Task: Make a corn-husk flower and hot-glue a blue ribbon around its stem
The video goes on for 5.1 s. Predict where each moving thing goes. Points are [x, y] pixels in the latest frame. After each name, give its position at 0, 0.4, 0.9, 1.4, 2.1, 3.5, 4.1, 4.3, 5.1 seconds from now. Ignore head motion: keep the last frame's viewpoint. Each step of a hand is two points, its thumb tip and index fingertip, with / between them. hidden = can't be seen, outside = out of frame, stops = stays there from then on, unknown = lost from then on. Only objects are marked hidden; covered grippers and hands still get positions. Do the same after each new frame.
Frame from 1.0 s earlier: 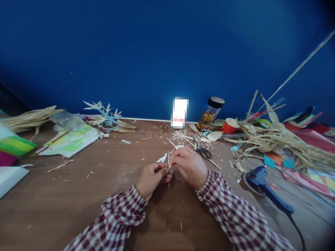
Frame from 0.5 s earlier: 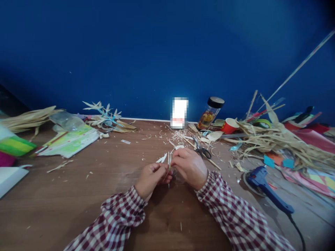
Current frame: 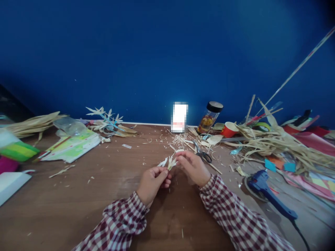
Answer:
small corn-husk flower: [171, 165] [171, 165] [170, 165] [167, 162] [161, 157] [164, 158] stops
left hand: [171, 170]/[170, 172] [171, 170]/[171, 173] [171, 172]/[171, 173] [168, 168]/[167, 169] [163, 164]/[162, 163] [165, 166]/[163, 164] stops
right hand: [179, 158]/[175, 155] [173, 168]/[173, 162] [172, 165]/[173, 163] [177, 171]/[178, 171] [180, 166]/[176, 163] [169, 167]/[167, 169] [169, 168]/[167, 170] stops

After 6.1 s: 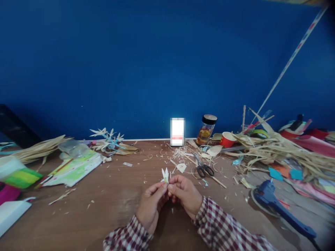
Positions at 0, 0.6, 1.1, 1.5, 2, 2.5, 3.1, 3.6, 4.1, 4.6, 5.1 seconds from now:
small corn-husk flower: [165, 176] [165, 176] [165, 177] [171, 180] [173, 180] [171, 181] [173, 180] [171, 180] [172, 179] [173, 179] [168, 178]
left hand: [168, 185]/[169, 183] [168, 184]/[168, 183] [168, 185]/[167, 183] [173, 189]/[173, 191] [173, 191]/[175, 191] [172, 189]/[172, 194] [172, 190]/[172, 195] [173, 189]/[171, 192] [172, 189]/[173, 191] [172, 189]/[173, 189] [169, 186]/[169, 187]
right hand: [168, 185]/[170, 184] [168, 188]/[167, 184] [167, 190]/[167, 187] [172, 182]/[173, 189] [173, 182]/[177, 188] [173, 181]/[175, 190] [171, 183]/[175, 190] [172, 182]/[173, 189] [171, 182]/[175, 188] [172, 181]/[175, 187] [187, 186]/[183, 176]

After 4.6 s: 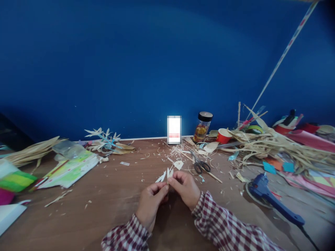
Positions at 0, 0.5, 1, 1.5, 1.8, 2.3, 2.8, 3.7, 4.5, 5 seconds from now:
small corn-husk flower: [170, 176] [165, 176] [165, 175] [166, 176] [167, 175] [164, 175] [166, 175] [166, 175] [160, 172] [158, 170]
blue hot glue gun: [265, 192] [265, 192] [265, 192] [265, 192] [265, 192] [265, 192] [277, 196] outside [190, 175] [188, 180]
left hand: [169, 186]/[170, 186] [166, 183]/[166, 184] [166, 184]/[166, 184] [168, 185]/[167, 185] [167, 185]/[166, 185] [166, 189]/[162, 183] [167, 189]/[165, 184] [167, 186]/[166, 184] [162, 180]/[162, 180] [160, 179]/[161, 178]
right hand: [168, 178]/[172, 184] [183, 182]/[179, 173] [208, 196]/[202, 194] [172, 178]/[174, 182] [211, 176]/[212, 180] [315, 215]/[309, 203] [299, 211]/[293, 206] outside/[327, 180] [194, 182]/[187, 189] [194, 184]/[188, 194]

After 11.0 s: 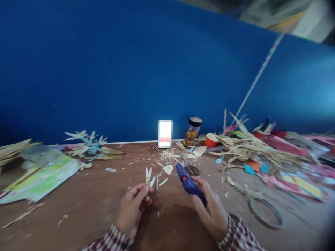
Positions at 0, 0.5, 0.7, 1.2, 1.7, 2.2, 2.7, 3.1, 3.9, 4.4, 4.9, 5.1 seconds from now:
small corn-husk flower: [148, 176] [149, 176] [146, 175] [138, 172] [136, 171] [140, 173] [146, 176] [152, 179] [158, 184] stops
blue hot glue gun: [188, 183] [271, 205] [271, 209] [267, 208] stops
corn-husk petal: hidden hidden hidden [147, 206] [147, 206] [147, 206] [155, 205] [157, 195] [159, 190] [161, 186] stops
left hand: [150, 187]/[149, 185] [152, 189]/[149, 185] [150, 187]/[147, 184] [142, 182]/[140, 180] [139, 181]/[138, 180] [143, 183]/[141, 182] [149, 186]/[148, 185] [154, 189]/[153, 189] [159, 193]/[157, 192] [161, 194]/[159, 192] stops
right hand: [195, 196]/[193, 179] [278, 221]/[276, 206] [277, 234]/[276, 212] [166, 186]/[161, 179] [156, 178]/[155, 177] [179, 159]/[179, 161] [165, 202]/[163, 203] [161, 194]/[161, 195] [164, 185]/[165, 184] [167, 182]/[166, 183] stops

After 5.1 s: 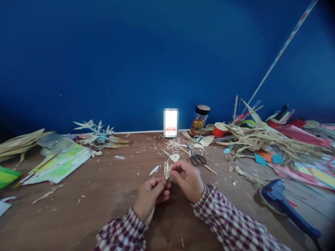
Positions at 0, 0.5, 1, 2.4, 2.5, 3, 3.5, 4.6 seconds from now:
right hand: [174, 170]/[171, 171] [174, 169]/[173, 164] [168, 174]/[167, 178] [168, 175]/[167, 178] [168, 175]/[167, 179] [167, 175]/[167, 179] [168, 173]/[166, 178] [166, 175]/[163, 178]

